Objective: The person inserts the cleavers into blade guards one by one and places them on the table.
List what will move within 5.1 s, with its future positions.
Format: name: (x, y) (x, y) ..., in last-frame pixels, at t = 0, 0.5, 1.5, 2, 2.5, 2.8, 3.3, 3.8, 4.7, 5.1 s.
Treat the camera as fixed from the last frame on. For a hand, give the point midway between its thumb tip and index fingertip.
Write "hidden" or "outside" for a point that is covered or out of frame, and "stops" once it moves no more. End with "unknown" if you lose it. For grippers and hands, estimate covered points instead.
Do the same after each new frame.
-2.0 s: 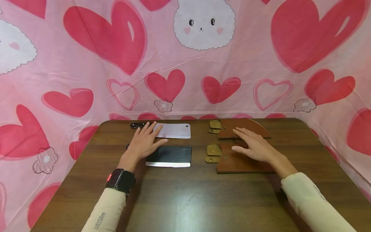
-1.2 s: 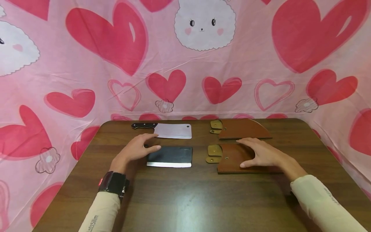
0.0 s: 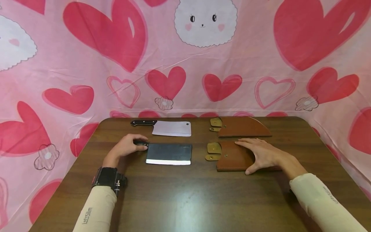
dark-bladed cleaver: (163, 153) (163, 153) (171, 143) (173, 143) (174, 142) (174, 143) (174, 143) (175, 143) (177, 141) (178, 141)
rectangular brown leather blade guard: (242, 156) (240, 154) (236, 147) (232, 145) (232, 146) (231, 147) (232, 147) (231, 146) (228, 145) (227, 145)
left hand: (146, 145) (145, 147) (152, 138) (154, 137) (154, 137) (154, 137) (154, 136) (155, 136) stops
right hand: (241, 158) (239, 155) (234, 148) (229, 147) (229, 148) (228, 149) (229, 149) (228, 147) (224, 147) (223, 146)

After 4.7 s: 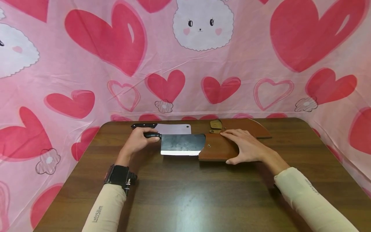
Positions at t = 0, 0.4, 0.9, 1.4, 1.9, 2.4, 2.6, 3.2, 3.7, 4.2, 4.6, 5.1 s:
rectangular brown leather blade guard: (227, 147) (226, 147) (224, 146) (220, 147) (220, 146) (218, 147) (216, 147) (213, 147) (211, 148) (208, 148) (205, 148) (203, 147)
left hand: (158, 137) (157, 137) (159, 136) (160, 136) (162, 137) (166, 137) (168, 137) (169, 137) (171, 136) stops
right hand: (224, 149) (223, 148) (221, 148) (217, 148) (217, 148) (213, 148) (211, 149) (208, 149) (206, 149) (203, 149) (200, 149) (198, 149)

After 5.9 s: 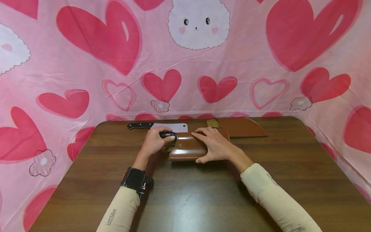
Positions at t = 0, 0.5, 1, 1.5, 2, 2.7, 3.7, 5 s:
dark-bladed cleaver: (170, 135) (171, 136) (172, 138) (173, 140) (173, 141) (173, 141) (173, 142) (170, 143)
left hand: (173, 134) (174, 136) (175, 139) (176, 141) (176, 143) (176, 143) (173, 141) (156, 130)
right hand: (193, 148) (195, 149) (195, 151) (195, 153) (194, 154) (194, 155) (196, 151) (215, 135)

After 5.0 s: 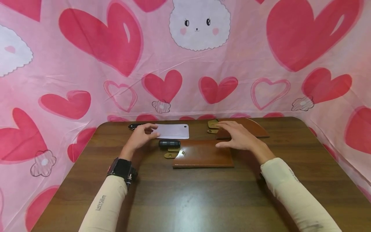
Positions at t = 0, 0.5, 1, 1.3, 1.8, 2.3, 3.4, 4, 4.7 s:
curved brown leather blade guard: (243, 124) (243, 124) (243, 124) (243, 124) (228, 129) (226, 127) stops
left hand: (157, 131) (154, 129) (149, 129) (149, 127) (147, 125) (147, 124) (144, 126) (144, 124) (149, 123)
right hand: (217, 136) (224, 132) (228, 130) (229, 130) (231, 130) (233, 129) (234, 129) (235, 128) (231, 130)

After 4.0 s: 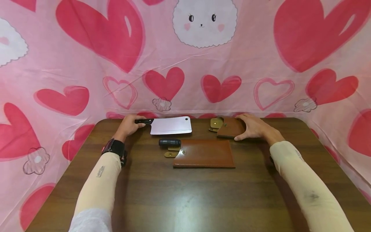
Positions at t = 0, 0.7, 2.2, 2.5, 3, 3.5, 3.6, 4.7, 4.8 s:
silver cleaver with black handle: (166, 126) (172, 125) (177, 127) (178, 128) (180, 128) (181, 128) (181, 129) stops
curved brown leather blade guard: (236, 128) (236, 130) (226, 132) (226, 132) (226, 133) (225, 133) (225, 133) (220, 137) (219, 137)
left hand: (144, 122) (149, 122) (155, 122) (156, 123) (158, 123) (159, 123) (159, 123) (163, 123) (163, 123)
right hand: (236, 128) (233, 130) (221, 132) (221, 132) (220, 132) (219, 132) (219, 133) (215, 134) (214, 134)

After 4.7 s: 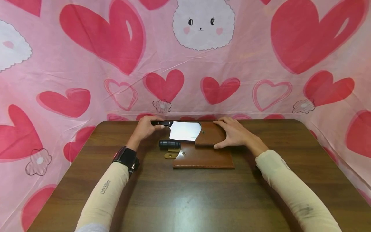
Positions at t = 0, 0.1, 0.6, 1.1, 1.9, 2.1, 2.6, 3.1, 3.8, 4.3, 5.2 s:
curved brown leather blade guard: (217, 134) (217, 134) (214, 133) (213, 134) (212, 134) (211, 134) (210, 134) (209, 133) (207, 133) stops
left hand: (163, 124) (163, 124) (165, 124) (167, 124) (169, 124) (170, 124) (171, 124) (174, 123) (175, 123) stops
right hand: (214, 135) (213, 135) (211, 134) (209, 134) (209, 135) (208, 135) (207, 135) (206, 135) (204, 134) stops

